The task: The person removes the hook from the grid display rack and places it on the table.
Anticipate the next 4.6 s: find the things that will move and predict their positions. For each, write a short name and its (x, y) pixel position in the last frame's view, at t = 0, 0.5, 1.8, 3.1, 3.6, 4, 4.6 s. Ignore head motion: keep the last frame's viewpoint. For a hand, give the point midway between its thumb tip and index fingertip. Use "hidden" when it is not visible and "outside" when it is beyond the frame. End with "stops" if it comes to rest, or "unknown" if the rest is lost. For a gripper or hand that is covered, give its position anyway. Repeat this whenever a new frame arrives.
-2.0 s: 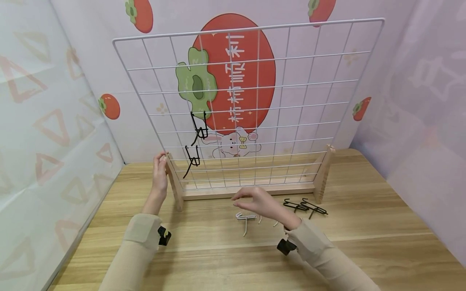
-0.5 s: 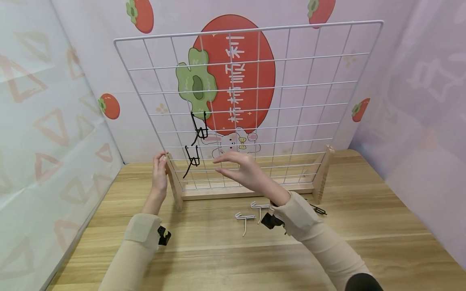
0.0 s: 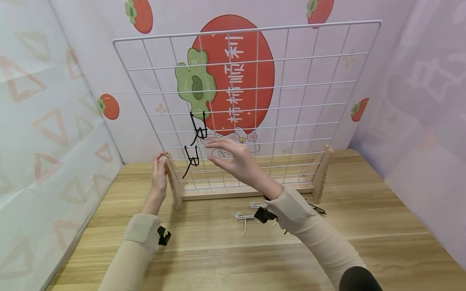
black metal hook: (199, 131) (199, 131) (199, 128) (200, 122) (204, 130) (206, 135) (210, 148)
right hand: (207, 153) (197, 146) (191, 140) (194, 137) (200, 143) (204, 148) (209, 156)

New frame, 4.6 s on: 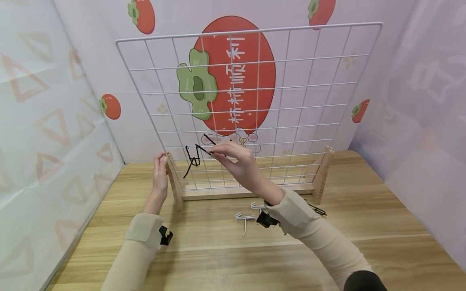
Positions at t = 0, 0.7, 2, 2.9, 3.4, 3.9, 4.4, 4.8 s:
black metal hook: (211, 149) (217, 161) (222, 184) (228, 200) stops
right hand: (211, 156) (217, 165) (220, 185) (225, 198) (226, 201) (226, 201) (226, 202) (224, 207)

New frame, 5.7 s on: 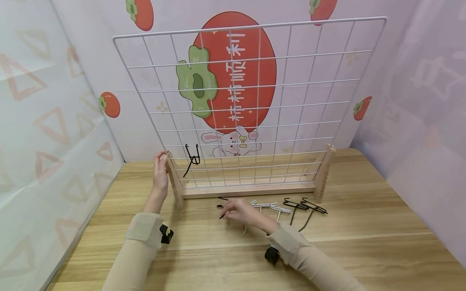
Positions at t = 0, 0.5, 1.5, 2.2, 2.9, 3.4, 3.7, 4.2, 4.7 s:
black metal hook: (228, 205) (228, 207) (228, 210) (227, 218) stops
right hand: (222, 219) (222, 225) (222, 229) (217, 219) (213, 208) (209, 200) (206, 193) (197, 185) (189, 179)

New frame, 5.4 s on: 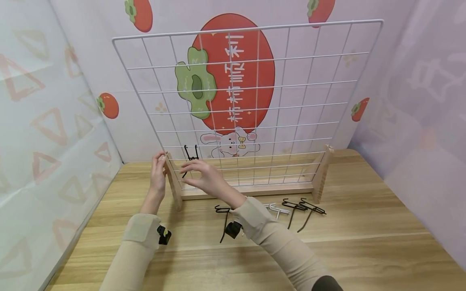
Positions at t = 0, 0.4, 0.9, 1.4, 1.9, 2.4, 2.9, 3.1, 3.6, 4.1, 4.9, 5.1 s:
black metal hook: (191, 158) (191, 159) (192, 158) (192, 157) (191, 155) (190, 153) (192, 159) (195, 163) (200, 171) (203, 180) (204, 198) (204, 200)
right hand: (181, 177) (182, 176) (182, 174) (182, 173) (182, 170) (181, 169) (185, 175) (189, 178) (195, 185) (198, 194) (199, 211) (200, 213)

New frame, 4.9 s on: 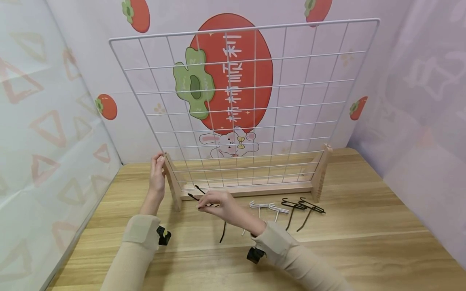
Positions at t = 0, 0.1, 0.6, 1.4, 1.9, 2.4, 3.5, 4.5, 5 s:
black metal hook: (202, 198) (203, 201) (204, 210) (207, 216) (208, 217) (207, 220) (208, 223) (210, 225) (211, 227)
right hand: (198, 211) (198, 213) (200, 221) (204, 224) (204, 226) (205, 228) (207, 237) (208, 247) (208, 250)

